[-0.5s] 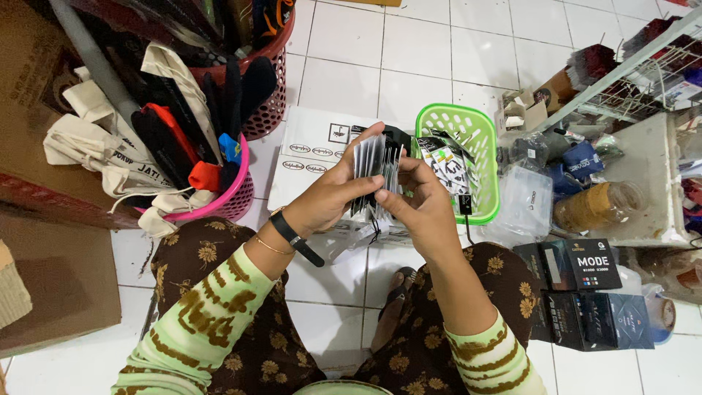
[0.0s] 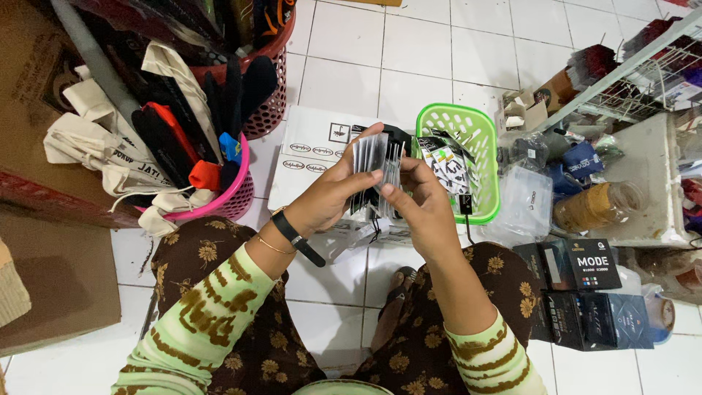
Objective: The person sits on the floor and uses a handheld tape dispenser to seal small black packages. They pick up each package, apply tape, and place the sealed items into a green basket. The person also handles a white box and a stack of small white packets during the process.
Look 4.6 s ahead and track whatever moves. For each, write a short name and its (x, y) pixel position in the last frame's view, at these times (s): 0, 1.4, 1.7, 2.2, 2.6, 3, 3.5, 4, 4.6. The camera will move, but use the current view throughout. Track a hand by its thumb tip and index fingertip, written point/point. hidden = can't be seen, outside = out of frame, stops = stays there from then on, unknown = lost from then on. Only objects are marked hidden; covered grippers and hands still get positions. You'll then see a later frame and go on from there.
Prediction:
stack of small white packets: (367, 162) (359, 147) (334, 133) (337, 138) (334, 135) (315, 132) (321, 136) (240, 105) (291, 117)
stack of white packets with black headers: (392, 173) (401, 172) (437, 185) (398, 201) (394, 194) (392, 192) (390, 183) (354, 216) (336, 254)
left hand: (377, 173)/(376, 127) (367, 163)/(372, 131) (339, 149)/(344, 119) (362, 157)/(353, 123) (363, 149)/(356, 123) (349, 139)/(356, 132) (350, 147)/(359, 142) (257, 115)/(270, 97) (320, 123)/(332, 112)
right hand: (385, 187)/(391, 166) (400, 175)/(403, 161) (441, 181)/(428, 149) (389, 213)/(380, 166) (389, 205)/(385, 171) (395, 197)/(383, 178) (393, 186)/(382, 177) (352, 224)/(358, 203) (344, 268)/(340, 252)

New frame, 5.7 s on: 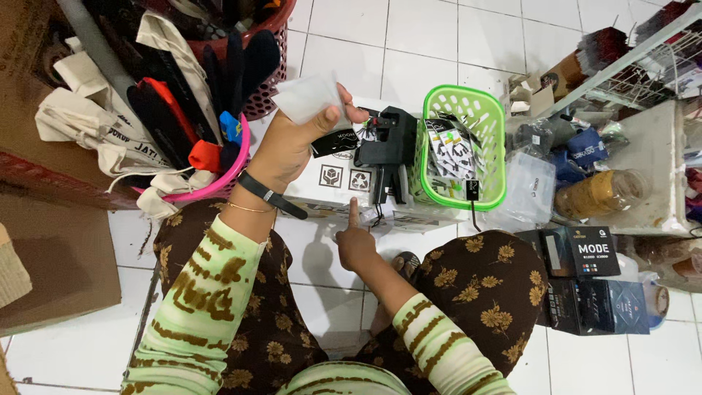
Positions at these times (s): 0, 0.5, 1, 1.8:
stack of small white packets: (307, 98) (320, 95) (348, 132) hidden
stack of white packets with black headers: (346, 210) (338, 215) (381, 191) (380, 187)
left hand: (340, 104)/(349, 97) (341, 94)/(351, 90) (331, 142)/(344, 121) (322, 176)/(338, 142)
right hand: (346, 252)/(340, 241) (342, 231)/(336, 203) (378, 206)/(382, 176) (376, 203)/(382, 174)

